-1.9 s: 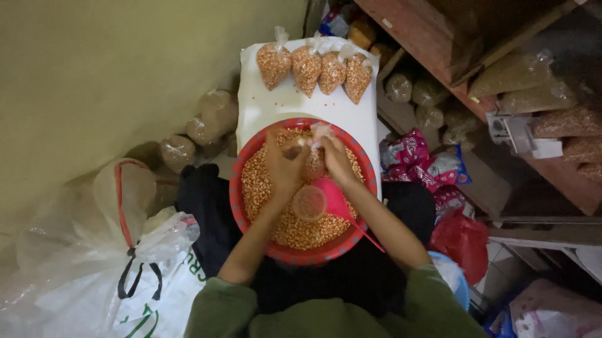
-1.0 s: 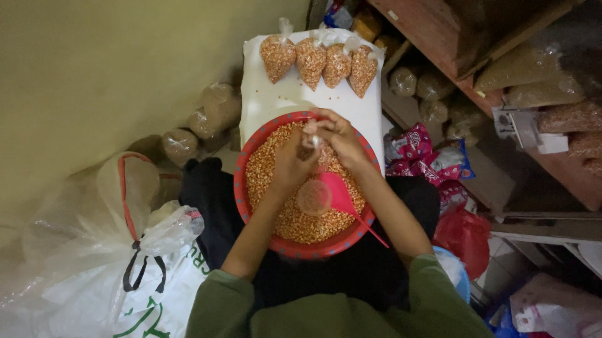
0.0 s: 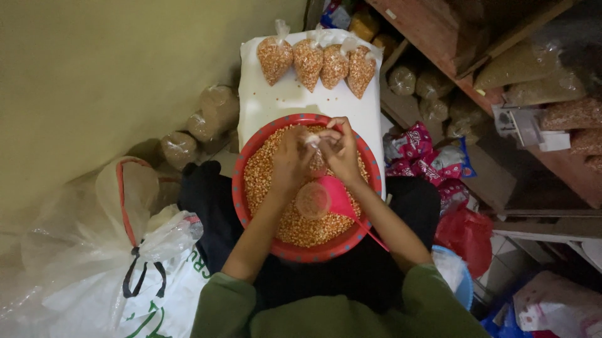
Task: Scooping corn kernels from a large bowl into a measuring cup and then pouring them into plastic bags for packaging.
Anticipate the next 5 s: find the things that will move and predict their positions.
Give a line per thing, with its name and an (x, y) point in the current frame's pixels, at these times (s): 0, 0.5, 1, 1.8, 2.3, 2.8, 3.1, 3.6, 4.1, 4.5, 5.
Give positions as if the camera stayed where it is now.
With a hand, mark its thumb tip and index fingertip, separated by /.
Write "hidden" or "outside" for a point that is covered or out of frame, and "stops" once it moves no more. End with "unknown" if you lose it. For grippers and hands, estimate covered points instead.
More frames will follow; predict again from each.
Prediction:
knotted bag of corn kernels: (316, 160) (318, 161) (314, 162) (306, 165) (306, 162) (317, 149) (314, 155) (284, 80) (268, 89) stops
clear plastic measuring cup: (313, 201) (313, 201) (313, 201) (313, 201) (313, 201) (313, 201) (313, 201) (313, 201) (313, 201) (312, 202) (304, 169)
left hand: (316, 141)/(302, 126) (311, 142)/(310, 142) (309, 146)/(310, 142) (296, 137)/(298, 136) (296, 139)/(298, 138) (297, 138)/(297, 130) (296, 136)/(298, 135) (260, 127)/(262, 119) (257, 124)/(265, 120) (315, 230)/(309, 176) (318, 191)/(302, 152)
right hand: (316, 139)/(327, 125) (318, 144)/(325, 140) (315, 138)/(310, 128) (304, 154)/(303, 153) (295, 179)/(303, 138) (303, 166)/(319, 136) (309, 168)/(313, 135) (289, 83)/(297, 64) (264, 90)/(283, 71) (307, 124)/(312, 116) (352, 217)/(359, 214)

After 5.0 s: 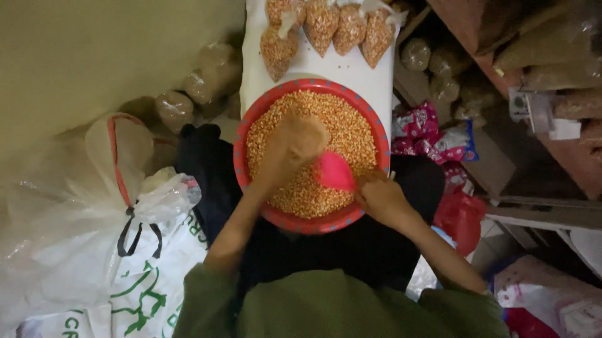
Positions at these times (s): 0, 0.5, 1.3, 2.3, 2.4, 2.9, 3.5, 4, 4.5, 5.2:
clear plastic measuring cup: (308, 138) (278, 115) (293, 126) stops
pink plastic scoop: (336, 172) (304, 198) (343, 126) (342, 117) (333, 117) (329, 123) (330, 117) (323, 115) (335, 116) (332, 117)
left hand: (323, 161)/(310, 118) (297, 125)/(251, 87) (311, 141)/(282, 100) (309, 140)/(284, 100) (312, 141)/(289, 102) (310, 136)/(282, 104) (310, 139)/(283, 97) (312, 135)/(283, 101) (305, 137)/(277, 96) (303, 136)/(277, 98)
right hand: (354, 192)/(361, 189) (334, 211)/(330, 210) (357, 150)/(361, 131) (358, 142)/(355, 128) (349, 141)/(347, 126) (341, 143)/(340, 133) (343, 141)/(344, 126) (342, 142)/(343, 120) (346, 140)/(342, 139) (342, 144)/(341, 130)

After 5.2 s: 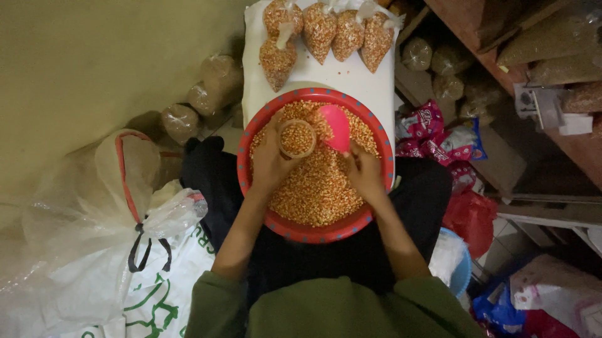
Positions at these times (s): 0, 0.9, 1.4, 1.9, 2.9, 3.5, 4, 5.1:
clear plastic measuring cup: (296, 139) (309, 143) (307, 150) (310, 143) stops
clear plastic bag: hidden hidden hidden (341, 247) (405, 235) (331, 201) (324, 184) (303, 192)
left hand: (305, 151)/(278, 115) (320, 161)/(300, 115) (322, 168)/(293, 122) (331, 233)/(320, 222) (331, 262)/(333, 258) (274, 187)/(264, 165) (277, 163)/(257, 140) (290, 186)/(293, 189)
right hand: (344, 156)/(343, 142) (357, 218)/(358, 223) (321, 239)/(325, 231) (359, 253)/(362, 254) (456, 222)/(476, 214) (406, 191)/(398, 172) (380, 186)/(378, 178) (330, 212)/(332, 208)

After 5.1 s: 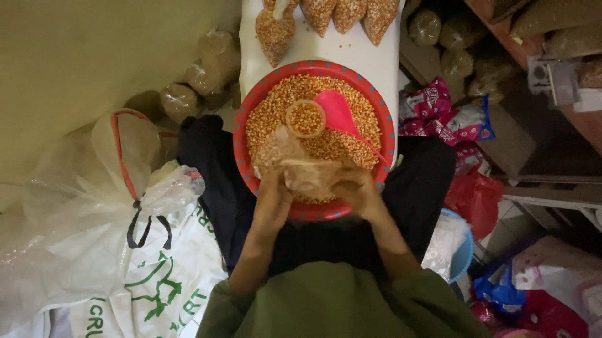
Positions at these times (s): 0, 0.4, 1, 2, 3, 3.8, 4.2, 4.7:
clear plastic measuring cup: (306, 118) (306, 118) (302, 122) (371, 202) (346, 172) (347, 164) (349, 158) (346, 154)
clear plastic bag: (299, 169) (305, 166) (282, 160) (323, 156) (290, 150) (302, 152) (311, 152) (309, 153)
left hand: (285, 162)/(288, 166) (295, 178)/(301, 178) (264, 162)/(261, 151) (305, 164)/(313, 137) (317, 183)/(326, 149) (318, 176)/(326, 142) (315, 174)/(326, 137) (313, 174)/(321, 135)
right hand: (327, 190)/(328, 186) (331, 182)/(327, 174) (300, 156)/(305, 92) (357, 234)/(372, 168) (329, 193)/(345, 148) (334, 188)/(344, 140) (338, 184)/(354, 139) (340, 173)/(342, 128)

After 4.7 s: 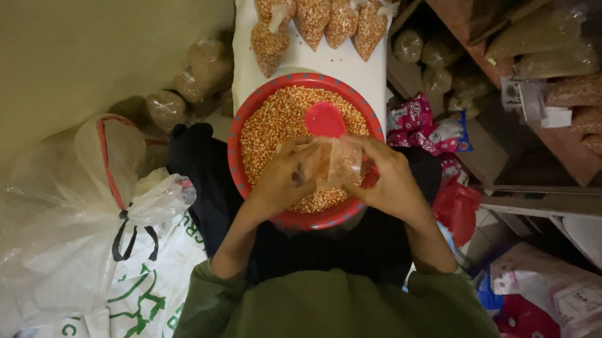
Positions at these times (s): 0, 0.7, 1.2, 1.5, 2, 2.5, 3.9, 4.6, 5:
clear plastic measuring cup: (343, 164) (331, 163) (400, 149) (377, 156) (313, 130) (309, 117) (307, 99) (300, 133) (320, 156)
pink plastic scoop: (325, 122) (325, 122) (325, 122) (325, 122) (325, 122) (349, 127) (315, 174) (355, 135) (373, 136)
clear plastic bag: (309, 162) (307, 162) (322, 144) (316, 105) (318, 109) (321, 94) (316, 71) (297, 96) (294, 101)
left hand: (313, 183)/(320, 145) (308, 182)/(320, 138) (302, 148)/(316, 122) (324, 119)/(331, 100) (341, 142)/(314, 87) (330, 148)/(311, 74) (328, 129)/(308, 57) (311, 129)/(293, 95) (328, 171)/(316, 128)
right hand: (340, 182)/(343, 139) (328, 181)/(328, 148) (388, 159)/(430, 128) (363, 172)/(404, 133) (335, 151)/(359, 126) (357, 142)/(357, 128) (361, 186)/(342, 170) (368, 164)/(361, 153) (390, 173)/(381, 163)

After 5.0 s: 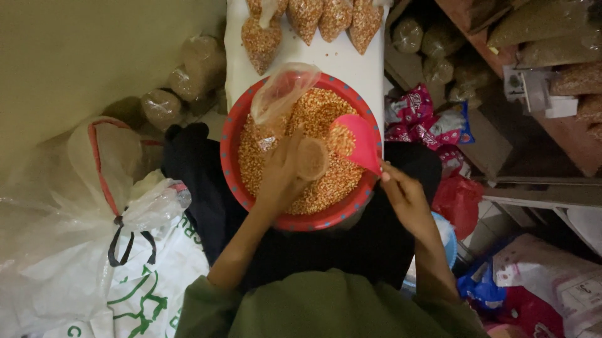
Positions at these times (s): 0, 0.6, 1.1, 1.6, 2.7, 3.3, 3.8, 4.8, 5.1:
clear plastic measuring cup: (309, 158) (294, 149) (300, 153) stops
pink plastic scoop: (357, 141) (336, 139) (325, 144) (339, 140) (328, 142) (340, 137) (333, 137) (323, 142) (333, 143)
left hand: (318, 172)/(303, 129) (308, 161)/(280, 123) (314, 168)/(289, 124) (310, 163)/(282, 119) (315, 162)/(285, 122) (307, 163)/(282, 123) (308, 164)/(284, 125) (312, 166)/(279, 120) (312, 167)/(274, 123)
right hand: (381, 174)/(372, 163) (355, 163)/(346, 161) (351, 181)/(348, 160) (360, 166)/(351, 157) (350, 178)/(349, 157) (365, 170)/(353, 160) (346, 163)/(346, 161) (352, 180)/(351, 158) (354, 175)/(355, 155)

